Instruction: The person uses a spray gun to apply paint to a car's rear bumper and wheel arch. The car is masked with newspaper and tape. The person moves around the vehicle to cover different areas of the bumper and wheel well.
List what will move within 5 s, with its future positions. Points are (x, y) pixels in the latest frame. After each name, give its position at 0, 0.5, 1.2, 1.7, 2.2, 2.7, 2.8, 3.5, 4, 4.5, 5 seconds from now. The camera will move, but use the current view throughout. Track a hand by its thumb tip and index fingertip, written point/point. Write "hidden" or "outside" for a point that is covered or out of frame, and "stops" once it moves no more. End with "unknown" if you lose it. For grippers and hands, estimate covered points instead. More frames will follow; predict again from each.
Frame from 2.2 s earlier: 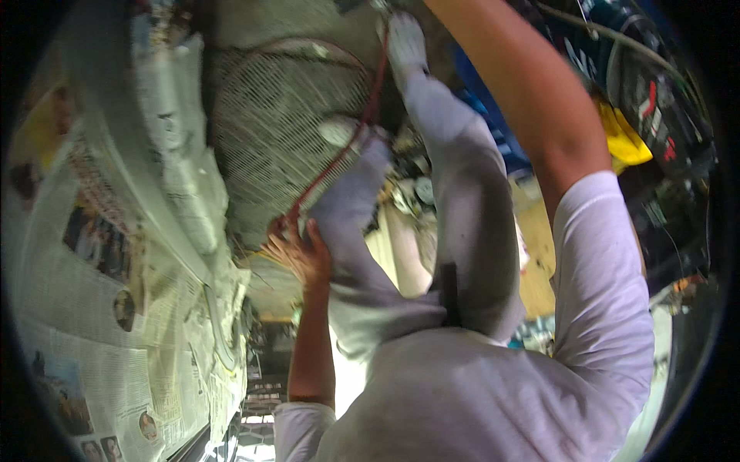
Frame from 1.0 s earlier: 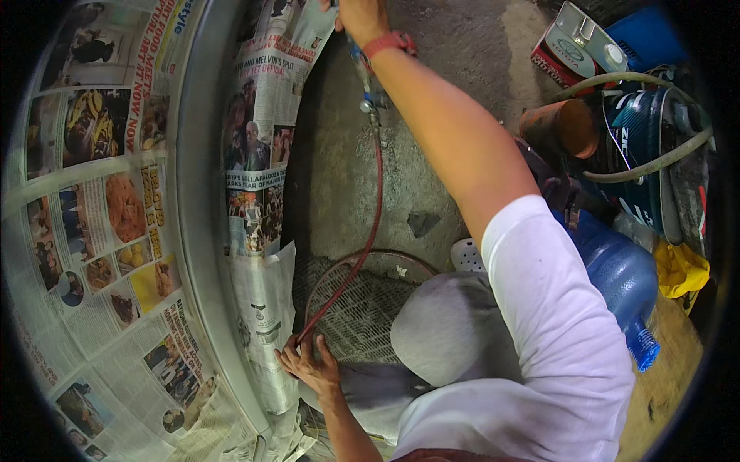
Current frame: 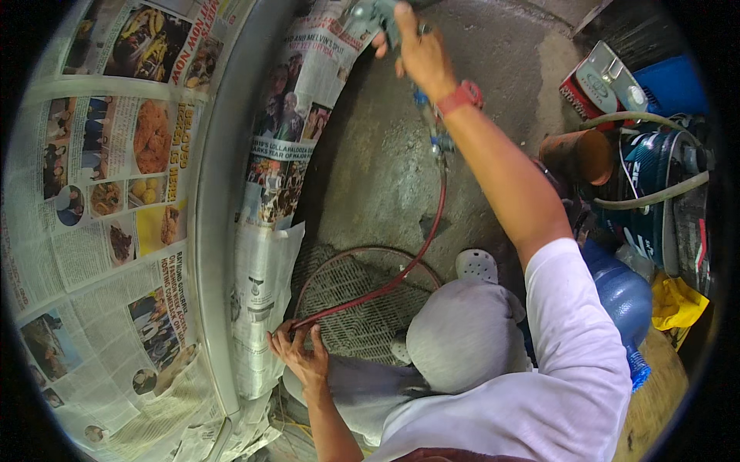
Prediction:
silver paint spray gun with cup: (379, 21) (448, 18) (269, 150) outside (194, 290) (220, 391) (229, 379) (274, 354) (269, 334) (286, 304) (267, 400)
red air hose: (364, 298) (384, 276) (391, 335) (366, 331) (363, 350) (343, 360) (344, 363) (311, 387) (296, 386) (332, 429) outside
left hand: (316, 325)/(310, 325) (333, 320)/(322, 316) (341, 336)/(331, 333) (307, 345)/(300, 341) (312, 343)/(305, 338) (307, 351)/(300, 347) (307, 356)/(300, 351) (304, 390)/(301, 388) (310, 390)/(308, 386) (364, 438)/(353, 424) outside/(397, 461)
right hand: (392, 11)/(381, 38) outside (260, 153)/(278, 152) outside (182, 318)/(218, 274) (230, 410)/(225, 384) (240, 395)/(235, 372) (287, 369)/(271, 352) (283, 348)/(268, 332) (288, 326)/(281, 289) (276, 412)/(265, 394)

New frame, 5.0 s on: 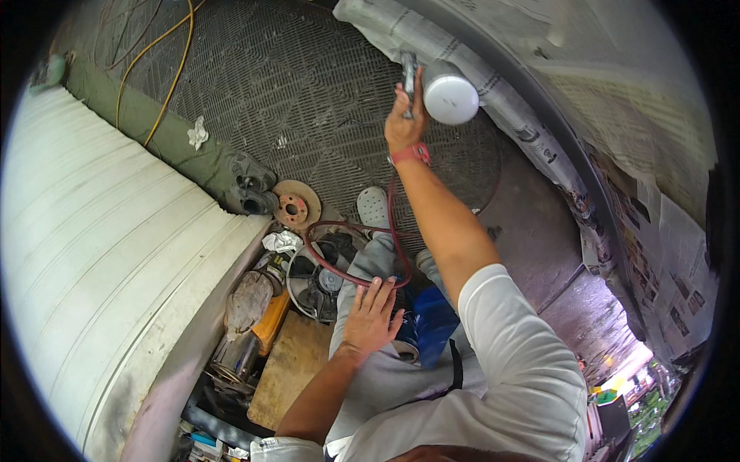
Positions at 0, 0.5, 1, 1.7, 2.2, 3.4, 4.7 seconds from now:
silver paint spray gun with cup: (419, 79) (387, 41) (550, 210) (362, 36) (514, 138) (565, 181) (571, 265)
red air hose: (356, 281) (351, 294) (359, 317) (304, 339) (297, 352) (250, 357) (261, 272)
left hand: (401, 313)/(392, 288) (397, 321)/(387, 299) (402, 352)/(392, 338) (313, 344)/(298, 330) (297, 353)/(286, 343) (229, 342)/(224, 328) (499, 63)/(503, 60)
right hand: (399, 92)/(419, 69) (376, 57)/(387, 35) (543, 213)/(542, 197) (341, 50)/(361, 29) (511, 148)/(488, 140) (574, 186)/(541, 173) (583, 277)/(566, 250)

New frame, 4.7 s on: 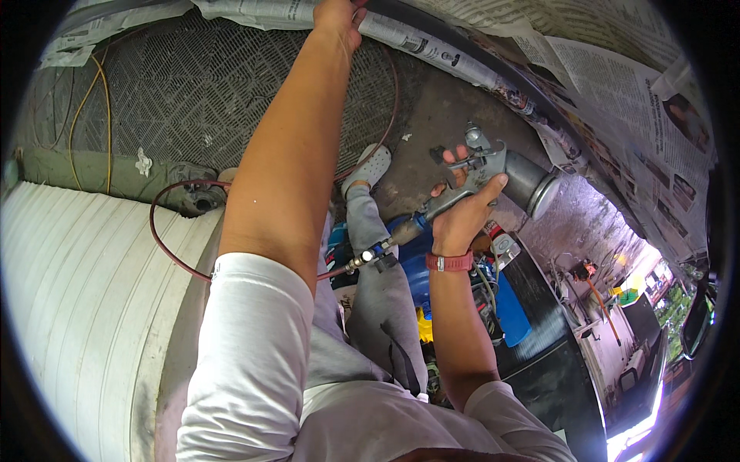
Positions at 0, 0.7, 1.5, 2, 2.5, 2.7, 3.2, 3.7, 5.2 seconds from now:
silver paint spray gun with cup: (490, 165) (474, 122) (513, 138) (232, 25) (133, 37) (144, 31) (56, 60) hidden hidden
red air hose: (173, 256) (174, 260) (208, 289) (118, 290) (88, 292) (83, 293) (59, 319) (33, 268) (31, 218)
left hand: outside (312, 42)/(316, 40) (197, 297)/(180, 293) (113, 294)/(98, 295) (84, 295)/(75, 295) (78, 297)/(69, 299) (57, 323)/(47, 325) (28, 269)/(21, 267) (29, 224)/(23, 208)
right hand: (506, 175)/(482, 150) (486, 132)/(447, 114) (529, 140)/(498, 120) (225, 28)/(222, 39) (124, 39)/(138, 50) (140, 30)/(145, 42) unknown

